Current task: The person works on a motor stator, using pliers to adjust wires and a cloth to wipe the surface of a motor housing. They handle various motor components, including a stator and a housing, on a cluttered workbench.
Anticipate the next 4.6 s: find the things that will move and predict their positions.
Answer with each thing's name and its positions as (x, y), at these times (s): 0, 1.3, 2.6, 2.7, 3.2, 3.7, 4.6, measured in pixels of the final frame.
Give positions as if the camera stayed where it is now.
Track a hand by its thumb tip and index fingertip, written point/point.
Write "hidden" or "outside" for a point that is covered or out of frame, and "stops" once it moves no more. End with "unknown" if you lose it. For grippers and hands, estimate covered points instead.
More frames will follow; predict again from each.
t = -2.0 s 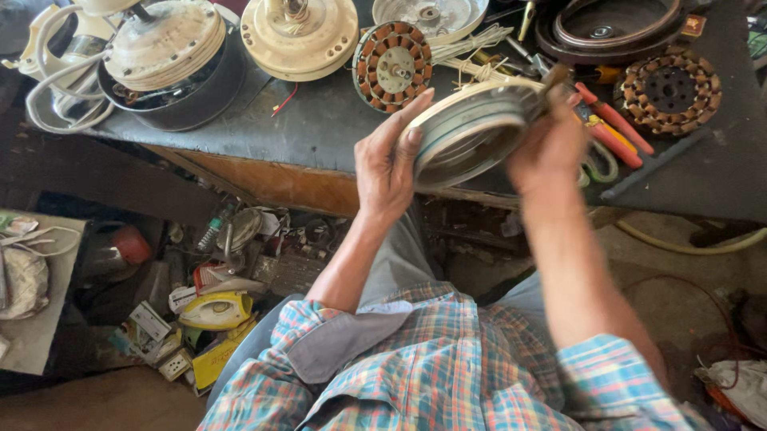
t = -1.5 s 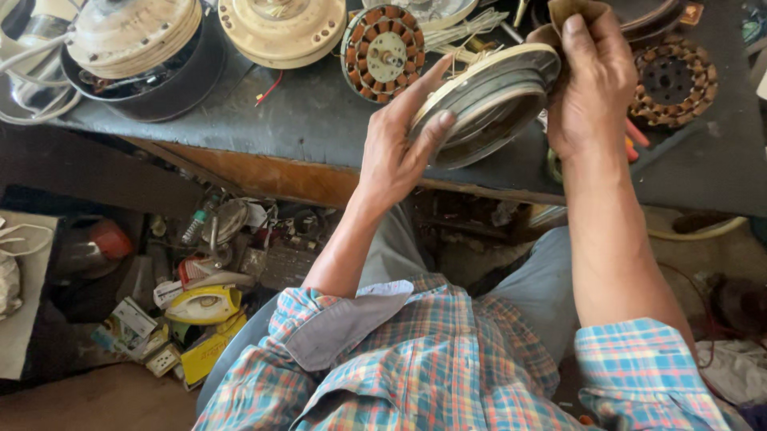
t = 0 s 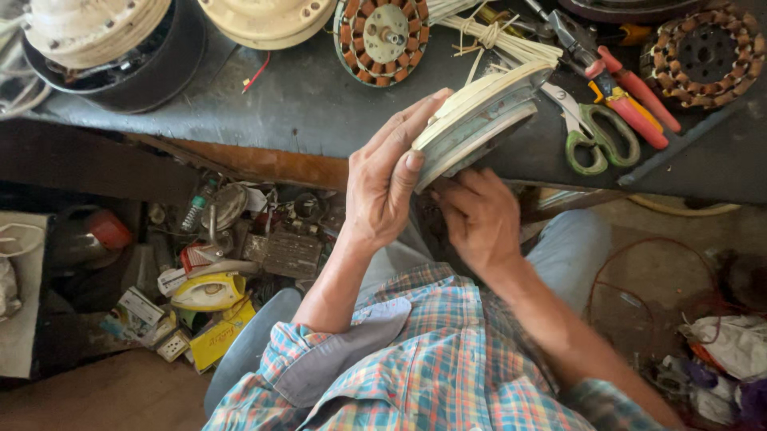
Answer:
cream round motor housing cover: (482, 122) (487, 118) (569, 85) (574, 84) (591, 74) (589, 43) (581, 52)
dark olive-brown cloth: hidden hidden outside outside outside outside (563, 148)
left hand: (421, 150)/(438, 103) (423, 146)/(437, 98) (563, 86)/(559, 3) (569, 90)/(563, 8) (586, 76)/outside (591, 35)/outside (600, 21)/outside
right hand: (443, 200)/(434, 188) (443, 191)/(437, 180) (641, 52)/(646, 7) outside outside outside (516, 152)/(529, 95)

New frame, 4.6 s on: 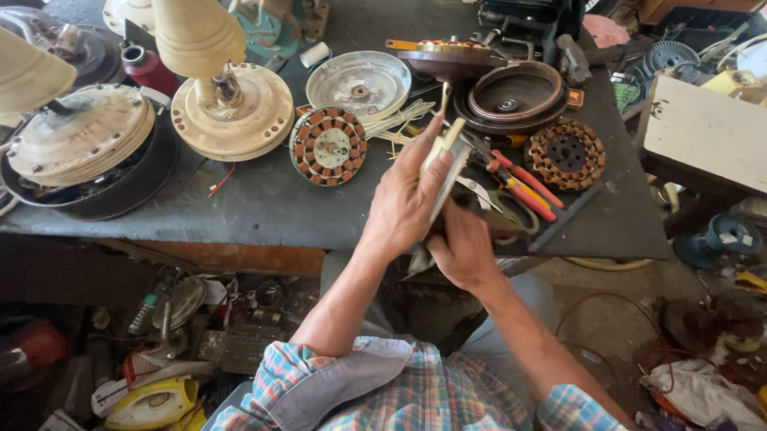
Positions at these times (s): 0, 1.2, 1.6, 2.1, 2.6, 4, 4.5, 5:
cream round motor housing cover: (443, 170) (437, 172) (443, 174) (450, 175) (445, 172) (474, 241) (499, 226) (582, 154)
copper-wound stator with shaft and wires: (328, 146) (328, 146) (328, 146) (328, 146) (328, 146) (328, 146) (353, 166) (378, 186)
dark olive-brown cloth: (461, 227) (471, 181) (460, 211) (477, 214) (454, 282) (485, 147) stops
left hand: (445, 155)/(435, 114) (436, 143)/(426, 101) (445, 150)/(430, 104) (461, 156)/(440, 110) (452, 154)/(431, 105) (431, 225)/(418, 151) (354, 137)/(344, 86) (404, 213)/(328, 162)
right hand: (430, 233)/(433, 192) (462, 197)/(447, 178) (433, 239)/(434, 214) (470, 207)/(469, 167) (450, 245)/(433, 220) (529, 250)/(505, 218) (546, 245)/(530, 214) (631, 188)/(628, 123)

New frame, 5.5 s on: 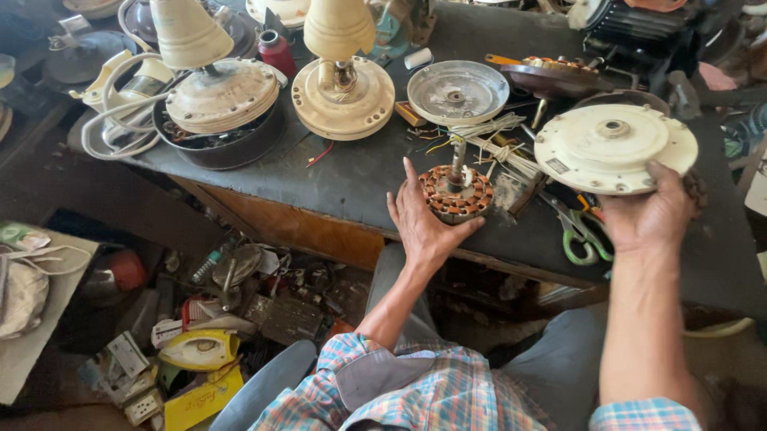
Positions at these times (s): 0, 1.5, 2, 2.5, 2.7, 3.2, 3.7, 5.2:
copper-wound stator with shaft and wires: (455, 193) (452, 200) (439, 199) (363, 208) (332, 215) (295, 215) (276, 211) (268, 215)
cream ceiling fan motor with downrod and canopies: (343, 97) (343, 97) (343, 97) (343, 97) (343, 97) (331, 68) (345, 73) (357, 99)
left hand: (481, 223)/(401, 163) (474, 243)/(405, 156) (440, 236)/(381, 156) (332, 229)/(341, 170) (290, 235)/(317, 177) (246, 234)/(291, 174) (224, 232)/(269, 174) (221, 246)/(258, 191)
right hand: (650, 162)/(648, 127) (474, 190)/(491, 143) (476, 162)/(480, 146) (410, 130)/(396, 146) (351, 95)/(358, 91) (309, 124)/(282, 93) (278, 148)/(277, 114) (333, 175)/(319, 177)

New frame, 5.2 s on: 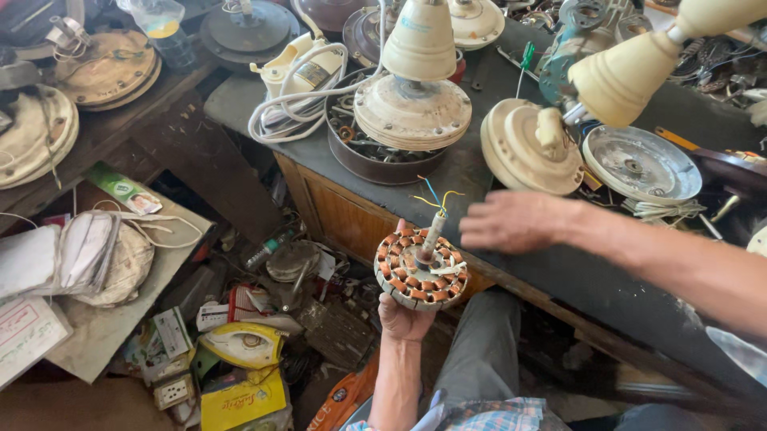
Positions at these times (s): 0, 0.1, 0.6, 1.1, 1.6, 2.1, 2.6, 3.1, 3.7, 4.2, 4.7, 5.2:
cream round motor housing cover: (759, 243) (759, 243) (759, 243) (759, 243) (759, 243) (759, 243) (759, 243) (759, 243) outside outside outside outside
copper-wound stator with shaft and wires: (421, 268) (420, 267) (420, 271) (464, 302) (522, 359) (622, 322) (617, 303) (668, 265) (741, 231) (731, 247) (732, 258) (727, 275)
long flat metal file: hidden hidden (565, 277) (604, 362) (702, 354) (722, 277) (734, 204) stops
left hand: (384, 299)/(404, 232) (380, 298)/(402, 232) (376, 305)/(403, 229) (425, 322)/(446, 254) (484, 379)/(498, 306) (591, 329)/(584, 270) (620, 239)/(604, 226) (656, 222)/(629, 240) (728, 190)/(690, 219) (714, 208)/(681, 230) (716, 219)/(682, 240) (700, 233)/(681, 245)
right hand: (492, 242)/(476, 239) (497, 264)/(486, 256) (609, 377)/(620, 396) outside (760, 429)/(745, 409) (720, 341)/(734, 322) (620, 384)/(630, 362) outside outside outside outside outside

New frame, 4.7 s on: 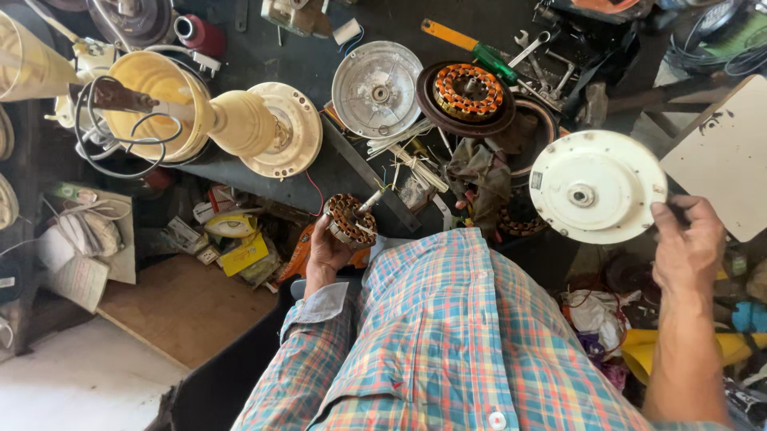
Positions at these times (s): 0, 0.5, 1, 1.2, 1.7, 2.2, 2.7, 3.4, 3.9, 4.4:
cream round motor housing cover: (597, 187) (536, 184) (532, 177) (539, 187) (527, 190) (545, 184) (523, 165) stops
copper-wound stator with shaft and wires: (350, 221) (341, 235) (352, 244) (356, 242) (363, 245) (362, 241) (367, 238) (377, 202) (383, 187) (383, 183)
left hand: (324, 216)/(349, 201) (314, 228)/(340, 211) (326, 236)/(348, 222) (331, 237)/(355, 223) (343, 236)/(365, 226) (339, 231)/(362, 221) (354, 232)/(366, 220) (389, 190)/(342, 190) (388, 174)/(353, 166) (382, 170)/(344, 163)
right hand: (656, 206)/(663, 203) (590, 189)/(591, 181) (577, 164)/(582, 160) (573, 163)/(578, 159) (578, 168)/(580, 155) (591, 177)/(595, 170) (609, 174)/(613, 168) (612, 182)/(620, 166) (597, 184)/(609, 171) (597, 194)/(604, 185)

